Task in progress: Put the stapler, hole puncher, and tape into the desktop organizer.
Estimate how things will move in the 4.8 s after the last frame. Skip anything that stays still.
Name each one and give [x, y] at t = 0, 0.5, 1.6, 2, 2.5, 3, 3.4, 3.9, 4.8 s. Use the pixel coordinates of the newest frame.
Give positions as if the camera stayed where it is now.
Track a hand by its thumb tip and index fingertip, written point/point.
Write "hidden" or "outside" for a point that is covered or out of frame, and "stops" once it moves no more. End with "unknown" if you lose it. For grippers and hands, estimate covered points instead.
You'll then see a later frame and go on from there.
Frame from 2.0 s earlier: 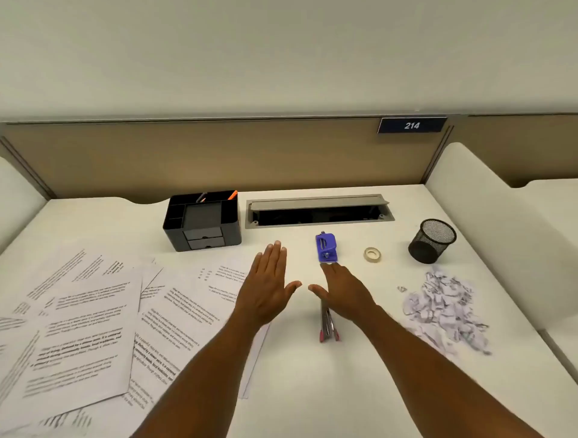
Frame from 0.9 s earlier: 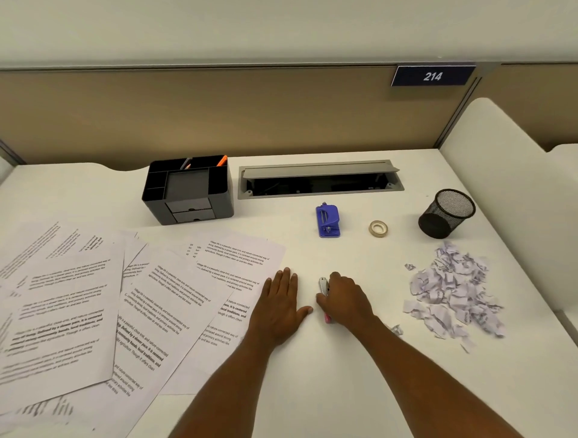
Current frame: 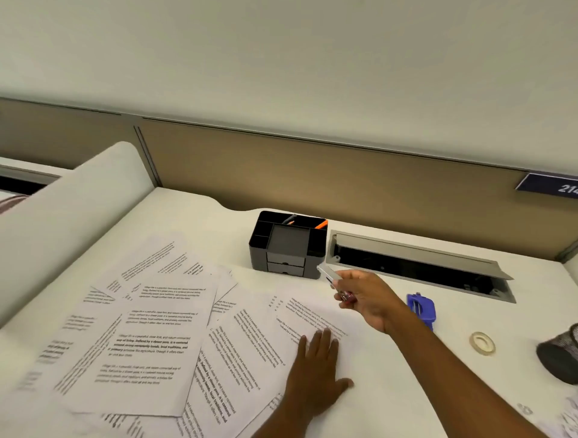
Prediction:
pink and silver stapler: [334, 279] [277, 231] [258, 244] [260, 243] stops
blue-purple hole puncher: [422, 309] [422, 309] [422, 309] [422, 309] [422, 309] [410, 326] [410, 307] [393, 307] [319, 234]
left hand: [354, 374]/[331, 366] [338, 360]/[317, 344] [333, 351]/[315, 341] [337, 359]/[317, 342] [334, 353]/[315, 327] [337, 354]/[318, 323] [337, 354]/[318, 322] [337, 356]/[318, 328] [336, 354]/[318, 328]
right hand: [335, 284]/[332, 281] [280, 230]/[278, 228] [258, 243]/[260, 244] [261, 242]/[269, 244] [273, 251]/[272, 240] [412, 294]/[418, 291] [408, 301]/[422, 298] [384, 296]/[398, 285] [318, 237]/[315, 217]

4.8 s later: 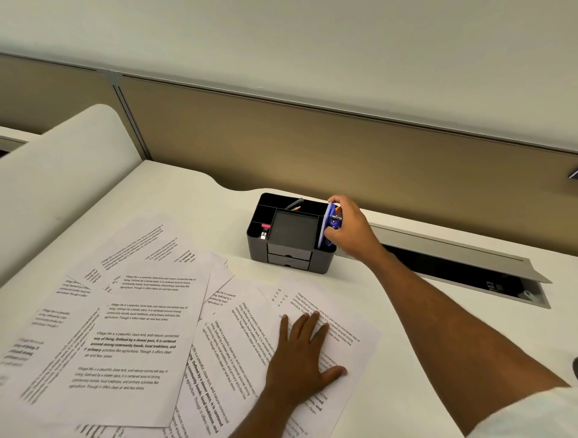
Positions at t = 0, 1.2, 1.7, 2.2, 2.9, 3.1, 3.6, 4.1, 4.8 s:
blue-purple hole puncher: [331, 225] [321, 236] [323, 238] stops
roll of tape: [512, 355] [512, 355] [512, 355] [512, 355] [475, 319] [466, 309] [442, 286] [344, 221] [293, 228]
right hand: [330, 230]/[327, 205] [321, 246]/[324, 233] [324, 241]/[326, 222] [408, 283]/[423, 266] [489, 345]/[498, 328] [507, 354]/[499, 342] [446, 294]/[436, 279] [354, 229]/[344, 209] [300, 234]/[296, 223]

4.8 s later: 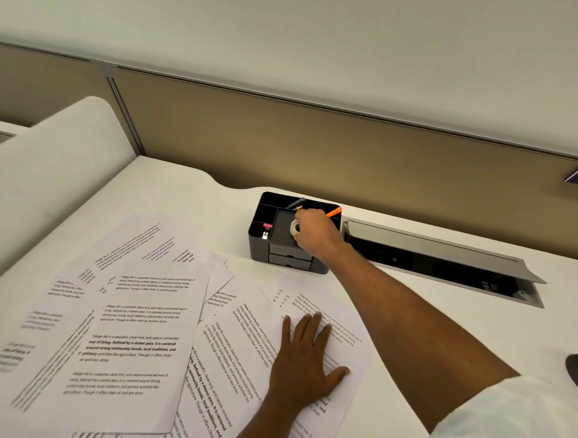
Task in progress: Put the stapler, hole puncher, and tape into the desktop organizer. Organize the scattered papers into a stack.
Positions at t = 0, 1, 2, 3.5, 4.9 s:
stack of printed paper sheets: [129, 345] [129, 345] [129, 345] [153, 342] [182, 305]
left hand: [349, 368]/[326, 334] [328, 352]/[326, 331] [287, 317]/[281, 292] [126, 334]/[91, 309] [116, 287]/[125, 292]
right hand: [303, 234]/[299, 223] [310, 255]/[323, 230] [317, 302]/[337, 271] [172, 329]/[196, 325] [222, 304]/[220, 300]

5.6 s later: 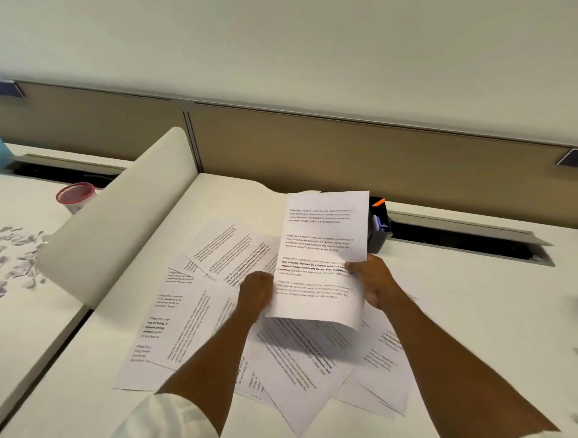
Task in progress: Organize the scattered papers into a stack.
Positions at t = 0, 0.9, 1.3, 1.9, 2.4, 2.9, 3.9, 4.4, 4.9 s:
stack of printed paper sheets: [320, 260] [301, 258] [303, 263] [292, 277] [297, 277] [302, 277] [313, 290] [313, 265] [310, 238]
printed paper sheet: [303, 361] [303, 361] [303, 361] [302, 371] [303, 372] [306, 375] [350, 338] hidden hidden
left hand: [270, 281]/[275, 289] [275, 255]/[277, 246] [279, 259]/[281, 251] [269, 269]/[273, 260] [274, 270]/[278, 261] [277, 270]/[281, 260] [288, 277]/[292, 270] [283, 260]/[286, 252] [285, 246]/[280, 232]
right hand: [343, 270]/[343, 256] [353, 303]/[369, 314] [350, 323]/[366, 321] [338, 315]/[368, 314] [341, 314]/[373, 306] [342, 314]/[369, 304] [346, 272]/[339, 260] [375, 236]/[347, 251] [338, 242]/[339, 228]

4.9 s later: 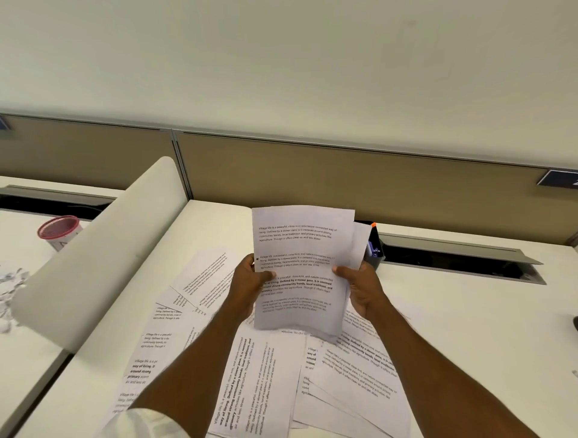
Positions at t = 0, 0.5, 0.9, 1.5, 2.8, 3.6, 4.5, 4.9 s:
stack of printed paper sheets: [303, 271] [300, 272] [298, 268] [273, 253] [235, 281] [233, 283] [239, 235] [252, 229]
left hand: [278, 279]/[272, 263] [279, 282]/[277, 270] [279, 282]/[276, 274] [252, 270]/[252, 258] [220, 292]/[216, 284] [207, 290]/[207, 280] [216, 246]/[214, 231] [225, 241]/[224, 223]
right hand: [331, 272]/[332, 257] [317, 287]/[320, 271] [314, 284]/[318, 271] [298, 256]/[298, 247] [258, 263]/[258, 264] [250, 263]/[254, 261] [268, 232]/[270, 213] [276, 226]/[274, 217]

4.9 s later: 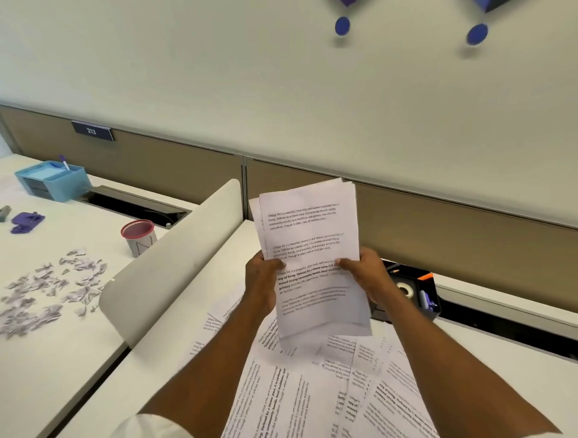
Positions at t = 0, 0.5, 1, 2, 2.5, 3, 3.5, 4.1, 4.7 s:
stack of printed paper sheets: [313, 262] [311, 324] [298, 356] [298, 341] [296, 337] [294, 315] [305, 273] [329, 313] [362, 362]
left hand: [288, 270]/[289, 253] [234, 338]/[243, 354] [257, 420]/outside [234, 381]/[236, 390] [264, 327]/[262, 315] [282, 323]/[290, 306] [275, 278]/[278, 271] [302, 303]/[305, 292] [334, 342]/[340, 329]
right hand: [336, 263]/[335, 253] [332, 316]/[329, 307] [320, 345]/[318, 335] [321, 334]/[317, 325] [316, 327]/[313, 316] [321, 316]/[314, 294] [334, 287]/[331, 277] [362, 314]/[357, 304] [436, 427]/outside

